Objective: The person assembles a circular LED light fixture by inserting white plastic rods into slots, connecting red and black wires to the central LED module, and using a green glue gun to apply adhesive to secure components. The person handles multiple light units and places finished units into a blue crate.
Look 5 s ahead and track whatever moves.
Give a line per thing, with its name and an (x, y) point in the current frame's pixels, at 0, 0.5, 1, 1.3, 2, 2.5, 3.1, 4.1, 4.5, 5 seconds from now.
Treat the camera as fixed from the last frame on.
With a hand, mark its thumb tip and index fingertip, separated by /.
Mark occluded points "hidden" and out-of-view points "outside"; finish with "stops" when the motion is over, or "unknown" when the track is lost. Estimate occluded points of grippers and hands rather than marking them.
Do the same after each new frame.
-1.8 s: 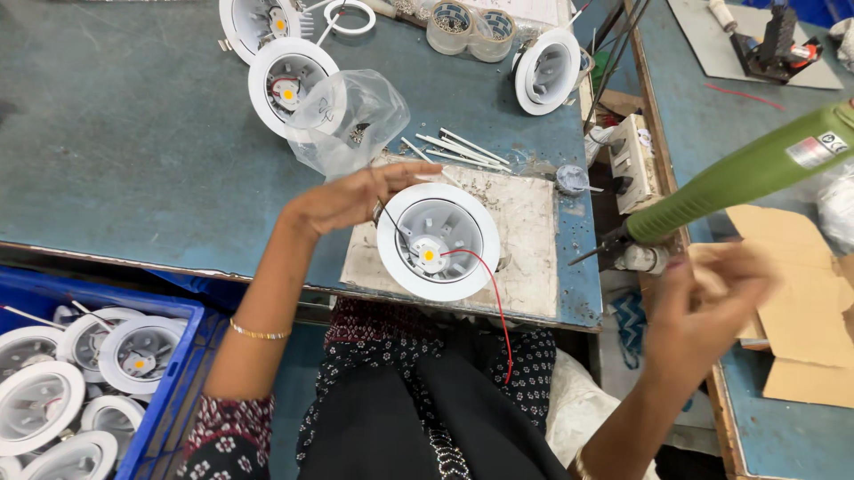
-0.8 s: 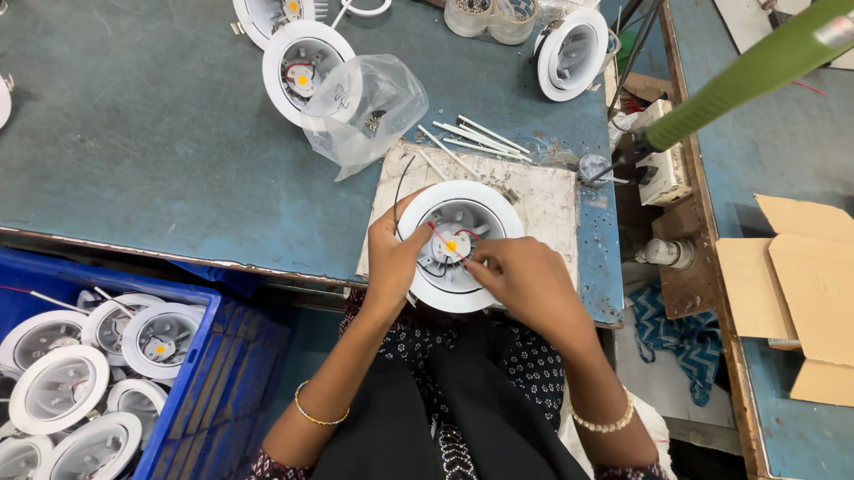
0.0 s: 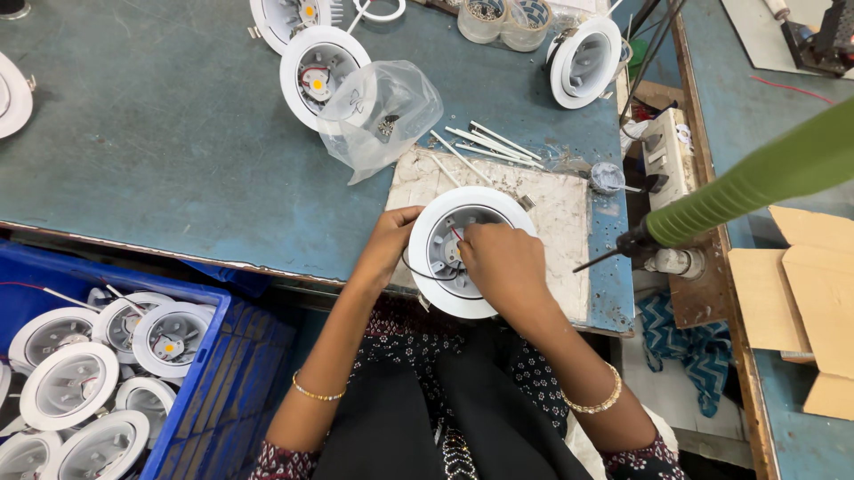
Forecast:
left hand: (429, 216)/(442, 215) (381, 112)/(381, 112) (407, 157)/(384, 119) (450, 259)/(447, 202) (436, 251)/(431, 199) (437, 252)/(430, 203) (436, 204)/(442, 201) (434, 188)/(439, 188) (437, 128)/(441, 133) (414, 94)/(380, 64)
right hand: (461, 245)/(470, 248) (440, 328)/(442, 283) (509, 248)/(500, 234) (508, 265)/(494, 265) (455, 246)/(462, 251) (450, 240)/(458, 244) (460, 241)/(469, 237) (453, 224)/(456, 218) (505, 210)/(537, 185) (497, 216)/(511, 197)

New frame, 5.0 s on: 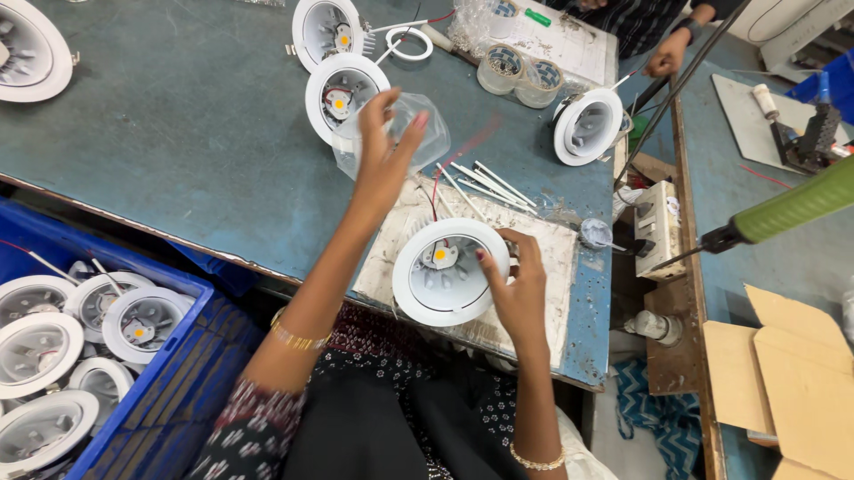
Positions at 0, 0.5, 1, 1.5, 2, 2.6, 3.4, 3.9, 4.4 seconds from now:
white round LED downlight with wires: (451, 272) (458, 268) (442, 255) (439, 264) (468, 274) (470, 275) (465, 287) stops
left hand: (422, 128)/(396, 97) (427, 276)/(394, 196) (407, 247)/(427, 205) (411, 286)/(412, 241) (447, 318)/(449, 274) (434, 248)/(449, 250) (456, 195)/(471, 195) (450, 183)/(464, 185) (451, 182)/(465, 182)
right hand: (482, 252)/(498, 237) (490, 251)/(496, 246) (472, 253)/(472, 238) (472, 268)/(471, 250) (501, 275)/(494, 260) (530, 264)/(506, 258) (534, 190)/(532, 186) (495, 196)/(497, 190) (500, 183)/(503, 182)

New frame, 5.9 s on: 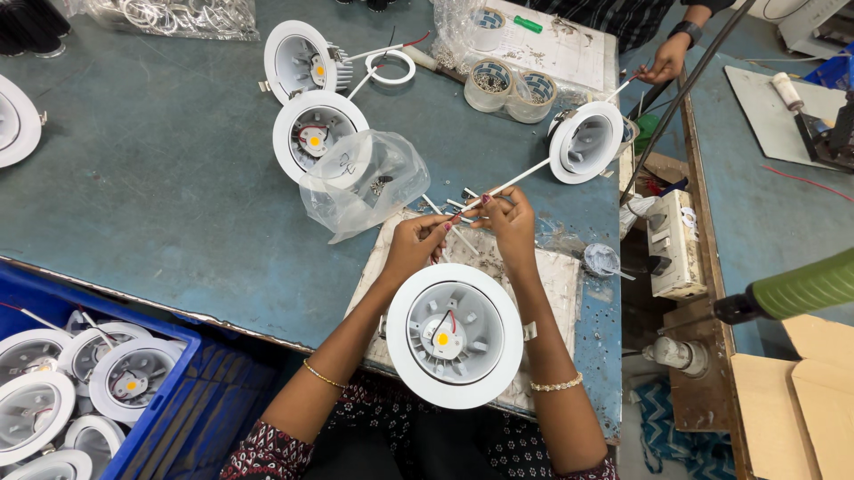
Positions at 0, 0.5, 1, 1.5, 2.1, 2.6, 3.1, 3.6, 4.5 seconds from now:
thin white sleeve tube: (506, 184) (502, 195) (507, 186) (504, 182) (478, 217) (475, 217) (470, 230) (467, 233) (452, 234)
left hand: (447, 227)/(456, 220) (448, 228)/(459, 225) (453, 232)/(466, 221) (455, 260)/(469, 231) (455, 268)/(472, 227) (429, 313)/(427, 269) (434, 350)/(465, 337) (429, 348)/(459, 350) (429, 348)/(457, 352)
right hand: (487, 197)/(487, 195) (479, 210)/(478, 203) (489, 204)/(486, 201) (485, 207)/(480, 210) (472, 247)/(470, 252) (466, 262)/(462, 261) (460, 280)/(454, 277) (456, 271)/(452, 271) (446, 277)/(441, 273)

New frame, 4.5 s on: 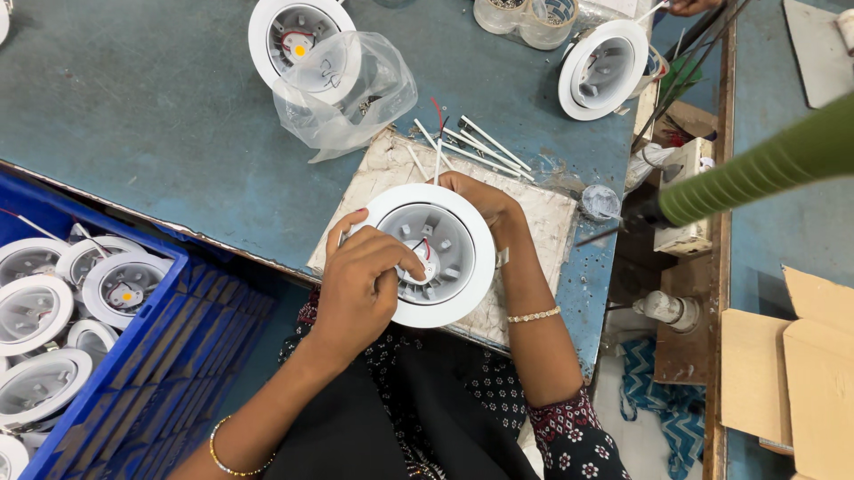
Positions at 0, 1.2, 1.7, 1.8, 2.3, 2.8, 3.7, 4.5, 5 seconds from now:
right hand: (429, 208)/(424, 204) (429, 199)/(421, 196) (435, 179)/(423, 192) (438, 180)/(420, 186) (432, 178)/(416, 186) (433, 182)/(417, 182) (430, 182)/(415, 184) (434, 194)/(418, 181) (437, 193)/(418, 181)

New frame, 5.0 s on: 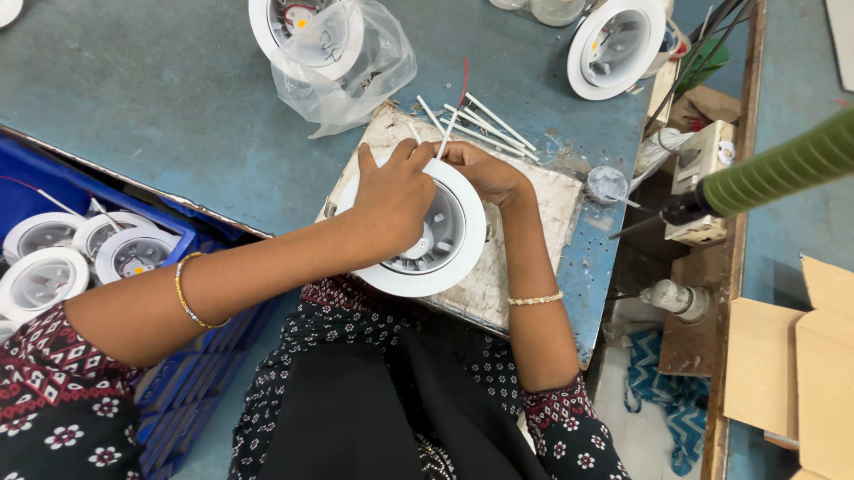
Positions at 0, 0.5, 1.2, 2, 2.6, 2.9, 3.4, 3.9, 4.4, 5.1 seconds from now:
left hand: (411, 222)/(414, 204) (414, 225)/(414, 203) (419, 217)/(417, 202) (428, 246)/(421, 228) (424, 240)/(415, 230) (410, 246)/(415, 237) (411, 248)/(413, 238) (413, 245)/(420, 236) (367, 208)/(324, 137) (369, 243)/(358, 192)
right hand: (436, 172)/(418, 160) (434, 171)/(418, 159) (435, 175)/(418, 160) (438, 179)/(422, 166) (432, 194)/(424, 188) (431, 194)/(419, 189) (433, 204)/(429, 201) (432, 198)/(425, 197) (506, 102)/(491, 114) (491, 154)/(487, 154)

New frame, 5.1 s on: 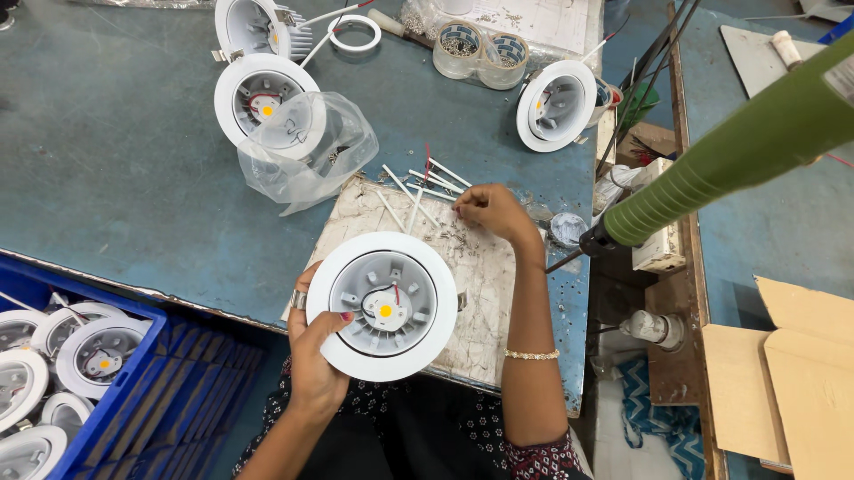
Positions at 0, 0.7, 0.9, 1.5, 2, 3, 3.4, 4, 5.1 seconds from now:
green electric screwdriver: (734, 144) (734, 144) (734, 144) (734, 144) (734, 144) (810, 175) (772, 286) (717, 352) (708, 358)
left hand: (347, 317)/(333, 266) (329, 301)/(323, 270) (292, 312)/(282, 277) (257, 354)/(256, 322) (421, 408)/(438, 380) (463, 386)/(467, 404) (484, 403)/(486, 408) (488, 418)/(494, 416) (493, 422)/(498, 417)
right hand: (460, 209)/(457, 210) (459, 222)/(457, 220) (462, 217)/(459, 216) (449, 211)/(460, 213) (430, 429)/(431, 422) outside/(794, 147) outside/(749, 269) outside/(706, 351) outside/(675, 349)

